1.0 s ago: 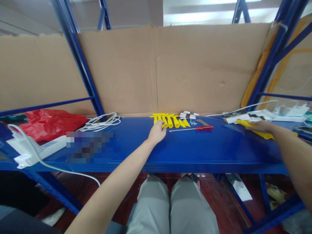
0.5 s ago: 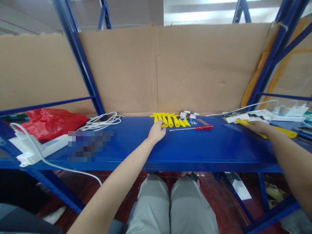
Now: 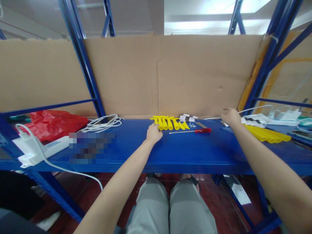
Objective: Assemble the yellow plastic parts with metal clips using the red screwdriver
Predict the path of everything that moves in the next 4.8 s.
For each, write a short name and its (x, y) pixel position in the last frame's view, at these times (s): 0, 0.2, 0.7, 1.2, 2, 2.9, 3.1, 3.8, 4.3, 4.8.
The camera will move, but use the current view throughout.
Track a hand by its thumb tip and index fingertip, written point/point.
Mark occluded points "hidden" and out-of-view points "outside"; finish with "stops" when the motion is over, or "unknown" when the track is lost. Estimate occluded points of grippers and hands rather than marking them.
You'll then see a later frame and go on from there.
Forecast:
yellow plastic scraper handle: (156, 122) (156, 122) (156, 122) (154, 122) (151, 123) (152, 124) (151, 123) (151, 120) (147, 118) (150, 117)
left hand: (159, 131)/(160, 126) (159, 132)/(159, 126) (157, 131)/(157, 126) (155, 129)/(155, 125) (153, 130)/(154, 125) (154, 129)/(156, 127) (153, 128)/(155, 126) (151, 126)/(153, 125) (146, 124)/(150, 119) (143, 123)/(146, 115)

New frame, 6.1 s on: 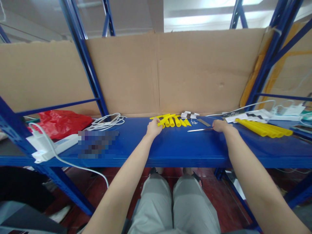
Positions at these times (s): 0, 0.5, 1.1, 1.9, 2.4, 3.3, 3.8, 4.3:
yellow plastic scraper handle: (162, 122) (163, 121) (164, 113) (171, 127) (168, 130) (167, 132) (162, 131) (161, 130)
metal scraper blade: (203, 122) (203, 122) (203, 122) (204, 122) (203, 122) (203, 121) (178, 115) (175, 122)
left hand: (160, 126)/(160, 123) (161, 126)/(159, 125) (165, 121)/(164, 119) (171, 129)/(170, 127) (174, 131)/(170, 127) (174, 132)/(173, 128) (169, 130)/(168, 128) (168, 129)/(168, 126)
right hand: (213, 127)/(212, 127) (213, 124)/(213, 122) (208, 121)/(204, 121) (208, 123)/(207, 124) unknown

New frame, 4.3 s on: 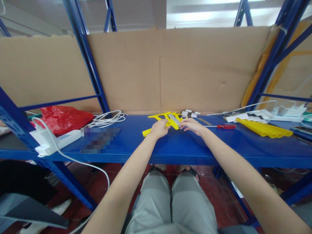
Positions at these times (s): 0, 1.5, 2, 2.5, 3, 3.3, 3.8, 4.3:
metal scraper blade: (176, 120) (179, 124) (179, 124) (179, 124) (180, 123) (179, 124) (180, 126) (180, 128)
left hand: (168, 127)/(169, 124) (156, 112)/(151, 111) (133, 117)/(124, 115) (160, 111)/(157, 103) (175, 128)/(175, 119) (176, 133)/(177, 122) (172, 130)/(178, 124) (173, 130)/(178, 125)

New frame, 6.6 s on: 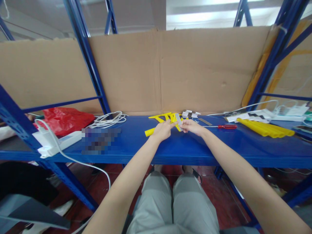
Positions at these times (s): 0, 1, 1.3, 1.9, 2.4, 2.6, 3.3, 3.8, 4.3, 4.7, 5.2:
metal scraper blade: (179, 122) (179, 129) stops
yellow plastic clamp plate: hidden (188, 121) (188, 121) (188, 121) (188, 121) (188, 121) (192, 118) (193, 121) (189, 129) (186, 126) (186, 125)
left hand: (170, 127)/(177, 122) (172, 131)/(177, 127) stops
right hand: (177, 126)/(181, 128) (191, 123)/(188, 123) (194, 124)/(191, 124) (191, 124)/(191, 124) (190, 124)/(191, 122) (190, 123)/(192, 122) (196, 117)/(197, 118) (195, 113)/(193, 114) (187, 126)/(186, 123) (186, 125)/(186, 122) (187, 123)/(186, 122)

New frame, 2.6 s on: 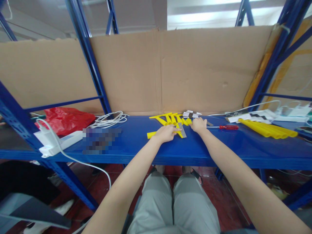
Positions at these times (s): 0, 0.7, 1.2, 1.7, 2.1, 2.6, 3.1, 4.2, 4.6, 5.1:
yellow plastic clamp plate: (189, 122) (193, 118) (194, 121) (190, 129) (187, 126) (187, 125) (185, 126) (180, 130) stops
right hand: (191, 123)/(192, 122) (197, 118)/(198, 118) (196, 113)/(194, 114) (187, 126)/(187, 123) (187, 125)/(187, 122) (187, 123)/(187, 122) (185, 123)/(186, 123) (180, 124)/(184, 125) (180, 128)/(183, 129) (180, 127)/(182, 128)

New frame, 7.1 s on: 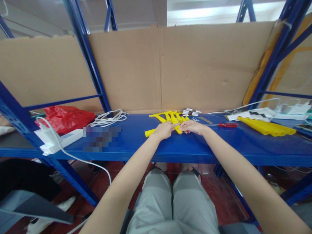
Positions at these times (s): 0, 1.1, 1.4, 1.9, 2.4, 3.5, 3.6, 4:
yellow plastic clamp plate: (178, 129) (181, 129) stops
left hand: (173, 128)/(178, 125) (176, 129)/(181, 125) (176, 129)/(181, 125) (178, 132)/(184, 128) (179, 131)/(185, 128) (178, 131)/(183, 128) stops
right hand: (179, 131)/(182, 129) (198, 117)/(195, 118) (198, 121)/(193, 121) (195, 121)/(193, 122) unknown

